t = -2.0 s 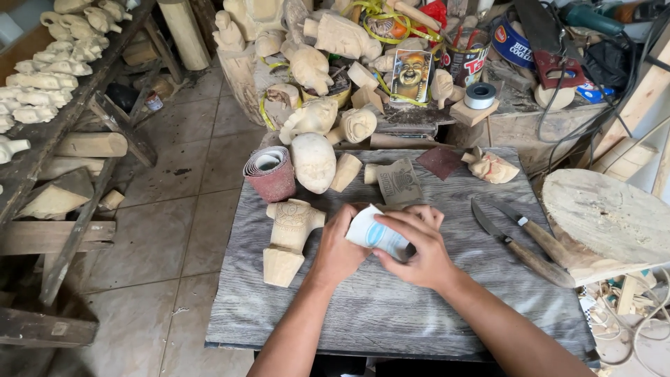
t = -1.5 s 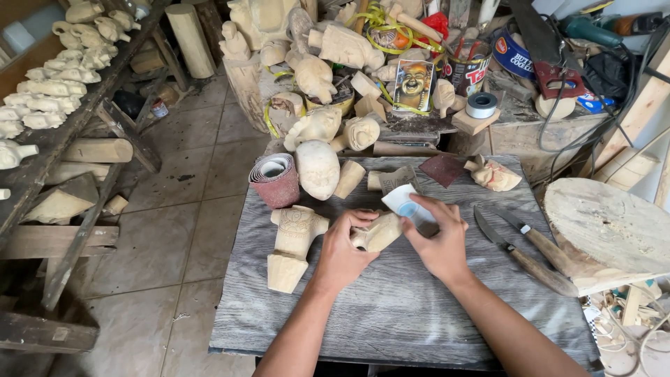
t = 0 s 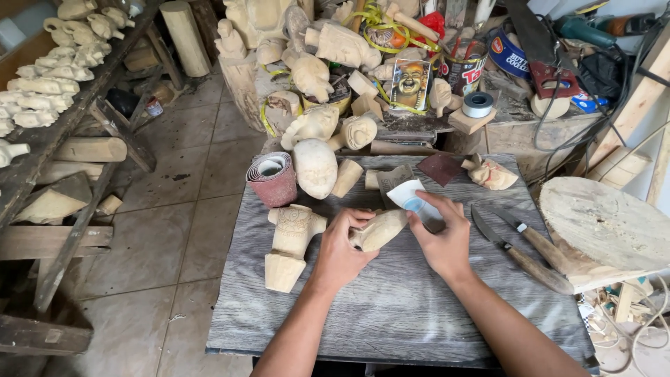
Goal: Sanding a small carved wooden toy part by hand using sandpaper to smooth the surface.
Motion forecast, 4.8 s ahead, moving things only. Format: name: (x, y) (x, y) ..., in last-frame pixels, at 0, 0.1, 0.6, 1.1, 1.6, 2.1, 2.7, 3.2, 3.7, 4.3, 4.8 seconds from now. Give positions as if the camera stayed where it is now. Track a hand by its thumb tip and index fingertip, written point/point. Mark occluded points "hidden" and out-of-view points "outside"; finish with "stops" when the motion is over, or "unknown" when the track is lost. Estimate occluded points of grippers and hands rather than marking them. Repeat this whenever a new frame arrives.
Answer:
white-backed sandpaper piece with blue logo: (415, 202) (412, 206) (413, 204) (403, 220) (435, 194) (428, 194) (426, 198) (424, 200) (403, 214) (413, 205) (398, 221)
left hand: (377, 246)/(365, 228) (377, 245)/(365, 229) (378, 245)/(366, 231) (382, 238)/(370, 211) (381, 237)/(368, 207) (378, 239)/(367, 212) (381, 240)/(370, 211) (390, 247)/(373, 215) stops
right hand: (410, 216)/(416, 194) (409, 221)/(415, 196) (407, 216)/(414, 197) (396, 235)/(407, 207) (429, 205)/(441, 186) (422, 207)/(436, 187) (419, 211)/(432, 187) (417, 214)/(432, 189) (395, 230)/(411, 201) (405, 220)/(422, 191) (390, 236)/(404, 207)

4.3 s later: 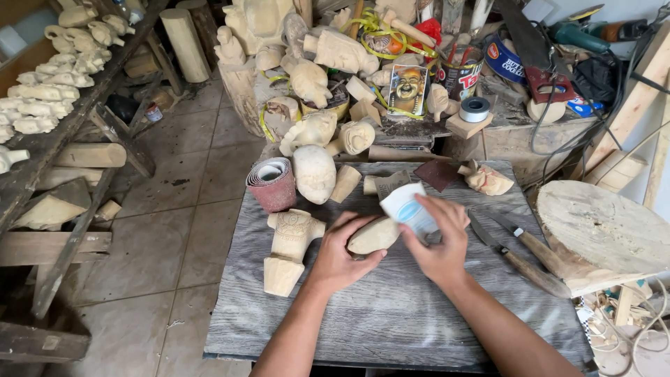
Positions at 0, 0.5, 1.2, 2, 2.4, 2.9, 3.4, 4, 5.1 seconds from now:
white-backed sandpaper piece with blue logo: (409, 209) (395, 225) (408, 213) (412, 216) (423, 206) (420, 207) (420, 207) (416, 213) (417, 212)
right hand: (403, 224)/(418, 196) (388, 241)/(401, 211) (400, 228)/(415, 199) (406, 232)/(420, 202) (416, 218)/(432, 192) (415, 218)/(428, 192) (413, 220)/(428, 194) (410, 228)/(427, 201) (410, 226)/(428, 200)

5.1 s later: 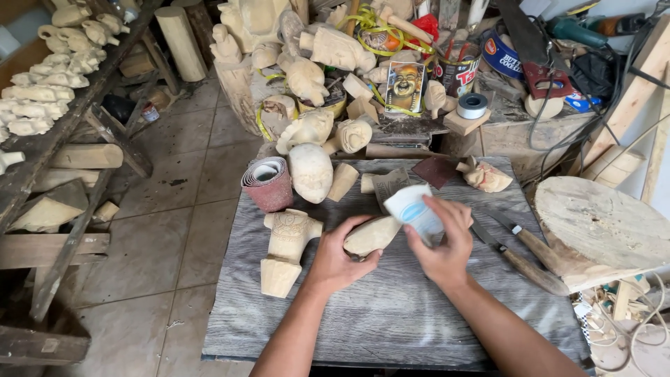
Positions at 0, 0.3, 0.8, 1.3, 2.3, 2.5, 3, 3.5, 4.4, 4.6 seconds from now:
white-backed sandpaper piece with blue logo: (415, 212) (402, 217) (404, 214) (404, 213) (404, 214) (411, 214) (410, 211) (410, 211) (410, 211) (392, 226)
right hand: (408, 225)/(426, 199) (393, 234)/(410, 203) (395, 230)/(411, 200) (394, 229)/(412, 199) (396, 229)/(412, 199) (405, 227)/(419, 198) (406, 224)/(418, 198) (407, 225)/(418, 198) (403, 224)/(417, 197) (385, 241)/(399, 209)

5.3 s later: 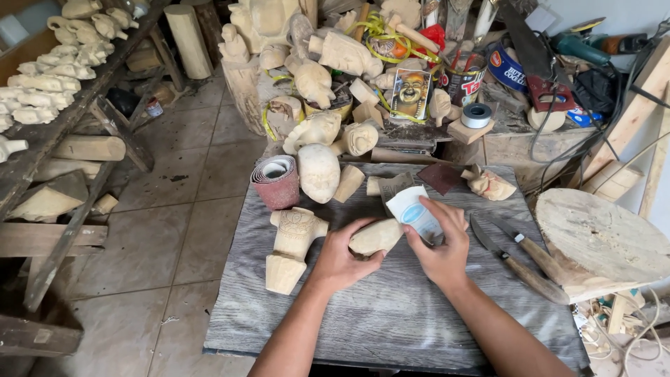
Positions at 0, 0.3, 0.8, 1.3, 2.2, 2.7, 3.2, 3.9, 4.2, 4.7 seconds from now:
white-backed sandpaper piece with blue logo: (415, 213) (400, 228) (402, 226) (409, 221) (414, 217) (418, 212) (415, 213) (415, 216) (416, 210) (432, 204)
right hand: (405, 227)/(421, 200) (393, 242)/(406, 211) (395, 240)/(410, 211) (403, 236)/(417, 206) (408, 231)/(424, 203) (410, 227)/(427, 201) (406, 227)/(423, 200) (407, 229)/(424, 201) (407, 225)/(425, 198) (416, 221)/(446, 192)

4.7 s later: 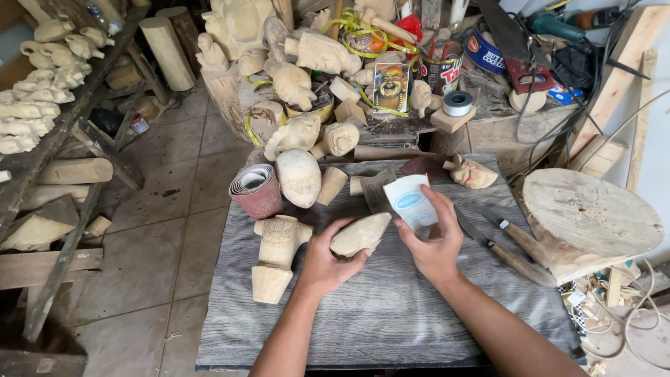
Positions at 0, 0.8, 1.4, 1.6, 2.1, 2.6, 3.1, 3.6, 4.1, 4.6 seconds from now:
white-backed sandpaper piece with blue logo: (411, 201) (376, 228) (382, 220) (391, 217) (393, 214) (392, 214) (390, 216) (381, 222) stops
right hand: (397, 219)/(424, 188) (373, 245)/(382, 208) (376, 237)/(388, 202) (386, 233)/(397, 200) (389, 228)/(400, 196) (388, 231)/(400, 197) (384, 231)/(398, 199) (376, 237)/(388, 205) stops

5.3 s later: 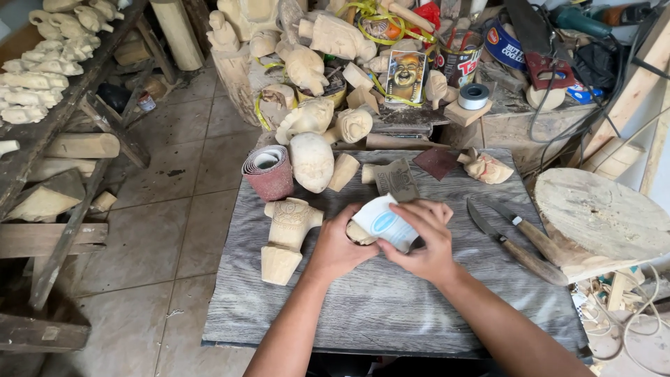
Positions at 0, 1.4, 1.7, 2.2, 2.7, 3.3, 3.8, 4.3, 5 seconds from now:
small tapered carved wooden toy part: (357, 231) (370, 223) (369, 231) (370, 230) (371, 226) (359, 239) (368, 221) (364, 227) (364, 230)
white-backed sandpaper piece with blue logo: (385, 222) (414, 199) (395, 212) (399, 211) (405, 203) (378, 227) (408, 197) (393, 213) (389, 215)
left hand: (380, 245)/(370, 214) (377, 239)/(369, 208) (377, 243)/(368, 217) (378, 242)/(371, 218) (378, 238)/(372, 212) (385, 240)/(372, 213) (371, 232)/(364, 205) stops
right hand: (379, 238)/(393, 206) (404, 213)/(423, 183) (389, 226)/(404, 194) (392, 227)/(407, 193) (399, 217)/(414, 186) (370, 244)/(383, 211) (403, 212)/(416, 184) (381, 228)/(396, 193) (383, 231)/(396, 196)

